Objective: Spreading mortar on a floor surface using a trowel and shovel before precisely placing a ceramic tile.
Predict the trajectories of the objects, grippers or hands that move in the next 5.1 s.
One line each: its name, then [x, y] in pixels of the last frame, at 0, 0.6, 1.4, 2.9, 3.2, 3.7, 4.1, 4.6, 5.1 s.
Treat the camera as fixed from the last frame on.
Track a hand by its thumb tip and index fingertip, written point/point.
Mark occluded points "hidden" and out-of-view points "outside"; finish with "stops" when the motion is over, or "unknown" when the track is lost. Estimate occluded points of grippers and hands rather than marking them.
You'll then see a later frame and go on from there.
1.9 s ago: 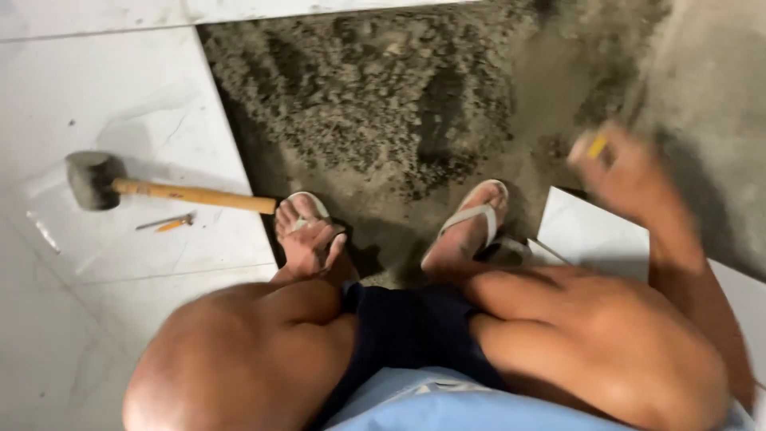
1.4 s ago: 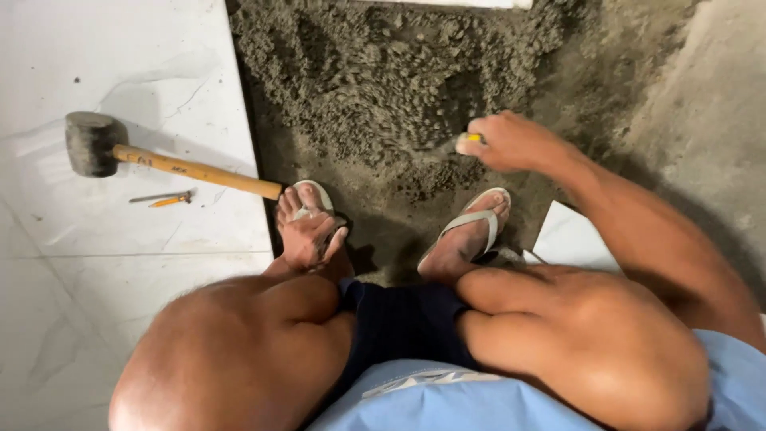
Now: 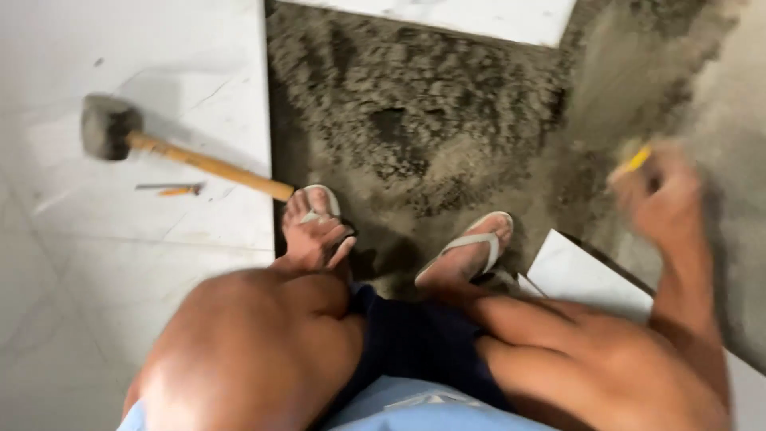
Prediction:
trowel with yellow and black handle: [631, 156] [387, 125] [720, 79] [463, 126] [556, 152] [731, 97] [537, 199] [537, 161] [507, 124]
left hand: [354, 238]/[333, 237] [343, 245]/[335, 236] [359, 245]/[343, 247] [353, 248]/[345, 238] [361, 250]/[344, 245] [354, 243]/[348, 241] [352, 264]/[342, 248] [355, 245]/[348, 234] [349, 248]/[340, 236]
right hand: [638, 162]/[650, 147] [389, 145]/[403, 145] [709, 101]/[696, 108] [468, 139]/[486, 124] [558, 172]/[570, 163] outside/[703, 110] [545, 208]/[549, 189] [543, 173]/[555, 165] [510, 142]/[532, 122]

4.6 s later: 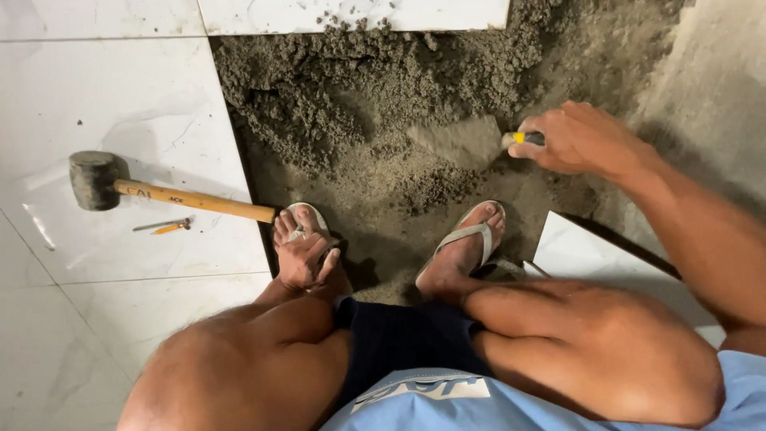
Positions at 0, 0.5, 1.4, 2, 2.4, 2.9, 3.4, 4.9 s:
trowel with yellow and black handle: [505, 140] [465, 108] [516, 177] [554, 100] [623, 99] [713, 61] [739, 47] [624, 139]
left hand: [338, 251]/[331, 241] [334, 254]/[325, 244] [340, 246]/[327, 245] [345, 251]/[328, 252] [344, 224]/[368, 214] outside outside [446, 105]/[422, 16]
right hand: [511, 151]/[527, 141] [471, 125]/[491, 101] [525, 183]/[533, 167] [562, 116]/[577, 102] [645, 107]/[624, 122] [734, 71]/[679, 95] [753, 61]/[693, 82] [621, 159]/[605, 167]

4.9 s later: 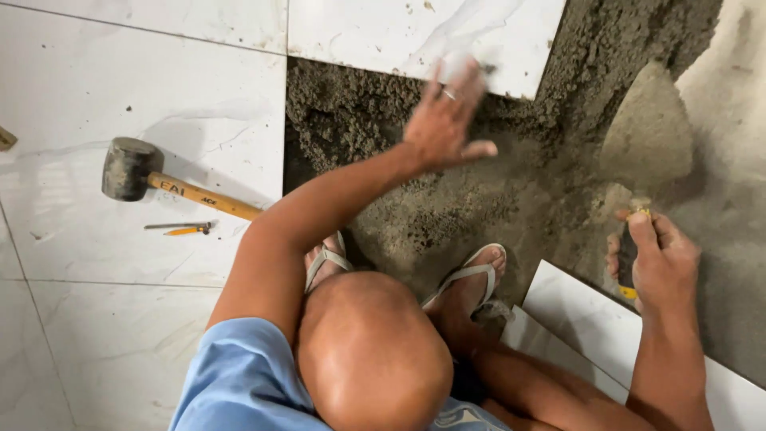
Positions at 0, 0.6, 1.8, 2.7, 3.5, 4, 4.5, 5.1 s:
trowel with yellow and black handle: [638, 198] [567, 159] [423, 171] [708, 27] [383, 212] [413, 205] [392, 133] [515, 203]
left hand: [498, 148]/[481, 73] [430, 191]/[433, 139] [384, 175]/[369, 123] [420, 231]/[419, 183] [294, 106]/[299, 70] [316, 115]/[326, 79] [345, 121]/[344, 76] [481, 204]/[489, 148]
right hand: [637, 213]/[619, 219] [555, 185]/[566, 200] [424, 179]/[446, 191] [680, 43]/[705, 41] [398, 215]/[415, 228] [420, 207]/[439, 216] [402, 147]/[416, 134] [524, 221]/[535, 209]

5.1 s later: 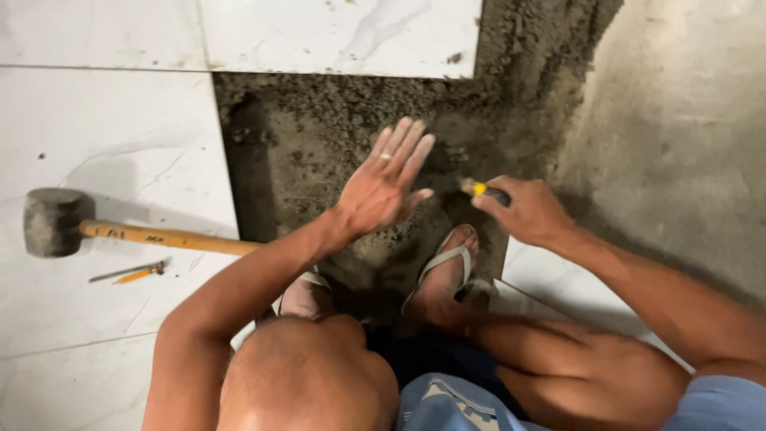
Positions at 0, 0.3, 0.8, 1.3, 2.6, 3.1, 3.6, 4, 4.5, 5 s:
trowel with yellow and black handle: [466, 186] [604, 87] [610, 36] [421, 180] [650, 7] [548, 60] [573, 107] [610, 141] [627, 133] [638, 114]
left hand: [431, 193]/[426, 136] [453, 193]/[460, 132] [320, 182]/[294, 140] [256, 125]/[227, 89] [332, 200]/[314, 165] [265, 146]/[206, 107] [417, 131]/[381, 71] [460, 96]/[428, 27] [391, 16]/outside [507, 119]/[490, 62]
right hand: [477, 201]/[486, 188] [600, 113]/[600, 131] [603, 77]/[619, 58] [428, 185]/[447, 194] outside/[618, 22] [544, 87]/[557, 71] [557, 126]/[560, 138] [603, 155]/[595, 164] [621, 152]/[612, 162] [625, 135]/[619, 146]

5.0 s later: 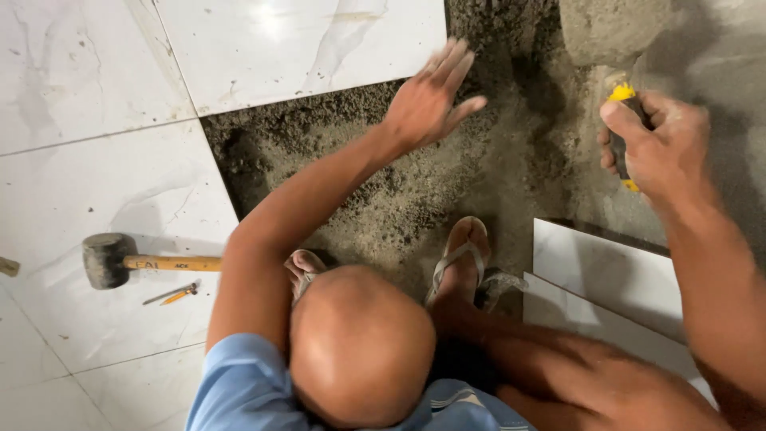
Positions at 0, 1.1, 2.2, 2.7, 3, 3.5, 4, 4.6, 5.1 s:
trowel with yellow and black handle: [620, 79] outside outside outside outside outside [467, 151] [441, 135] [387, 129]
left hand: [478, 110]/[458, 53] [373, 313]/[368, 241] [382, 318]/[393, 240] [378, 291]/[382, 227] [379, 287]/[380, 221] [380, 287]/[387, 220] [373, 351]/[369, 282] [355, 368]/[364, 296] [370, 369]/[370, 297]
right hand: [609, 105]/[606, 118] outside outside outside outside outside [462, 158]/[494, 170] [435, 159]/[463, 163] [386, 153]/[397, 159]

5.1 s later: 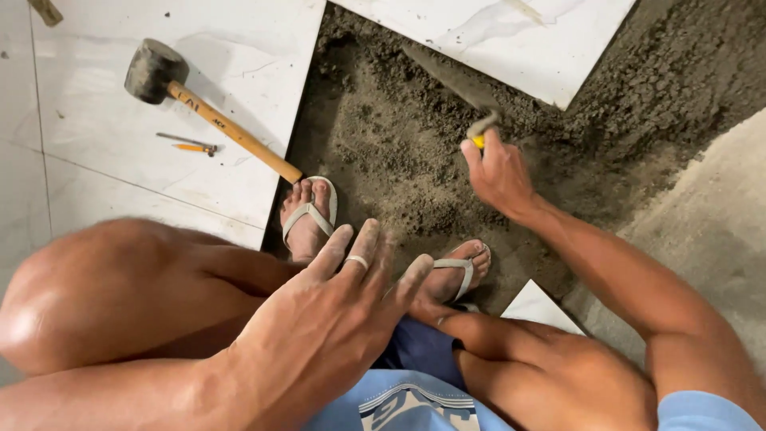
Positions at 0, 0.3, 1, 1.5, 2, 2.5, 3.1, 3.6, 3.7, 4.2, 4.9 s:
trowel with yellow and black handle: [483, 122] [436, 107] [409, 94] [422, 99] [451, 111] [460, 116] [489, 222] [393, 141] [380, 137] [485, 185] [688, 191]
left hand: [389, 319]/[425, 258] [399, 316]/[457, 252] [392, 319]/[434, 246] [390, 325]/[433, 253] [382, 326]/[431, 256] [369, 325]/[412, 260] [375, 100]/[345, 56] [371, 81]/[354, 46] [368, 79]/[354, 47] [492, 120]/[488, 87] [616, 74]/[658, 31]
right hand: [468, 143]/[471, 154] [419, 124]/[426, 127] [393, 120]/[406, 114] [406, 124]/[413, 119] [433, 134]/[446, 136] [443, 139]/[457, 141] [485, 218]/[469, 241] [383, 146]/[381, 162] [371, 144]/[373, 164] [483, 180]/[473, 212] [665, 189]/[677, 192]

